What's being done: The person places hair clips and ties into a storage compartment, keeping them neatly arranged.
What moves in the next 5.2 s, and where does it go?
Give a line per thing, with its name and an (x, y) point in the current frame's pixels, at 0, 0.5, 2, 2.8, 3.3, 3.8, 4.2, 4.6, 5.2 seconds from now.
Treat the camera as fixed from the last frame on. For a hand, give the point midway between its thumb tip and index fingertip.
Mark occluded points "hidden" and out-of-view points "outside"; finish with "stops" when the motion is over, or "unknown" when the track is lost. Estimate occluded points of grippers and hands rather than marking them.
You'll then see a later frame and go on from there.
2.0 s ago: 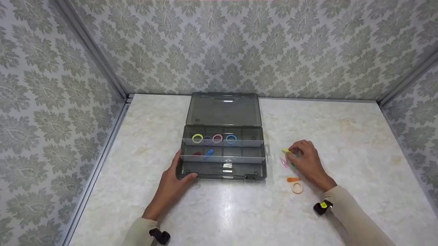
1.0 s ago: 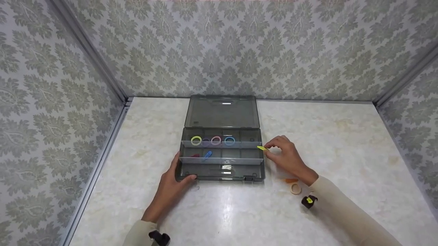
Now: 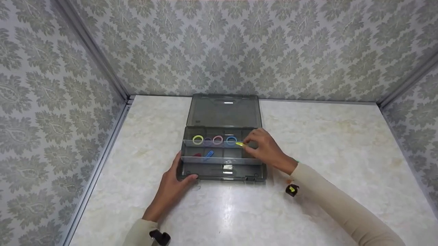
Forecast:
yellow hair clip: (240, 144) (231, 145) (218, 154) (222, 157) stops
right hand: (239, 145) (229, 146) (217, 152) (232, 147) (251, 146) (274, 146) (286, 150) (290, 157) (290, 162)

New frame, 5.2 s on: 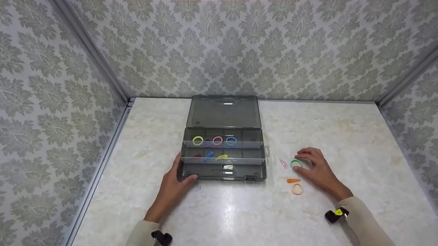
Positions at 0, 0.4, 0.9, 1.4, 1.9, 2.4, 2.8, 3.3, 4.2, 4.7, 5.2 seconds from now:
green hair tie: (296, 165) (296, 165) (297, 162) (293, 155) (279, 142) (265, 137) (259, 135) (253, 134) (245, 135) (244, 141) (244, 142)
right hand: (290, 162) (290, 164) (291, 160) (286, 154) (272, 142) (259, 137) (253, 135) (247, 134) (240, 135) (238, 135) (245, 133)

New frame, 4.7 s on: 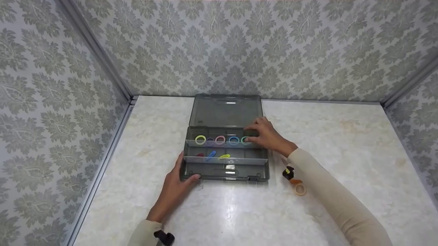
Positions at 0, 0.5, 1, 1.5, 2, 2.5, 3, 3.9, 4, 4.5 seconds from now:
right hand: (241, 135) (248, 133) (262, 134) (271, 141) (275, 150) (278, 157) (282, 162) stops

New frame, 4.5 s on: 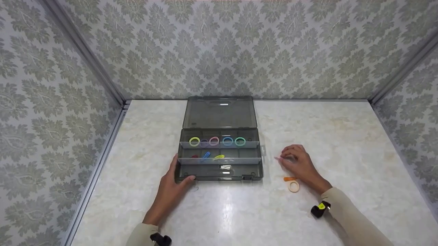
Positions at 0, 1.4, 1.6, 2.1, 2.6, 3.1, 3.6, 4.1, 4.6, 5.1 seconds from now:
pink hair clip: (279, 159) (247, 147) (243, 147) (236, 150) (232, 151) (234, 154) stops
right hand: (276, 157) (245, 147) (241, 148) (234, 150) (230, 150) (231, 148) (248, 144) (267, 146) (278, 156) (283, 167)

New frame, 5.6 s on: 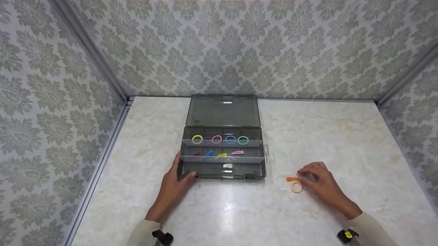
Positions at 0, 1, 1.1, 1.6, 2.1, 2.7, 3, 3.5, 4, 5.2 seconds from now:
peach hair tie: (296, 187) (296, 187) (296, 187) (296, 178) (286, 156) (273, 140) (268, 137) (260, 133) (256, 135) (254, 138)
right hand: (293, 174) (292, 187) (292, 187) (291, 178) (283, 157) (270, 141) (265, 138) (256, 134) (252, 135) (266, 139)

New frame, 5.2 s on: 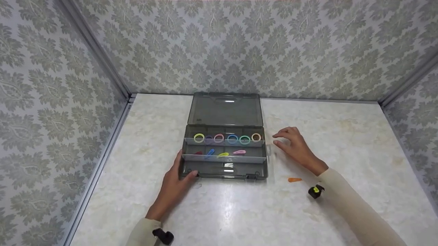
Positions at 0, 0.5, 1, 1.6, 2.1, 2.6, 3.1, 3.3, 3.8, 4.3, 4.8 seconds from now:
right hand: (269, 139) (279, 152) (286, 161) (291, 173) (290, 178) (294, 178) (294, 178) (294, 179) (294, 179) (294, 179) (294, 175)

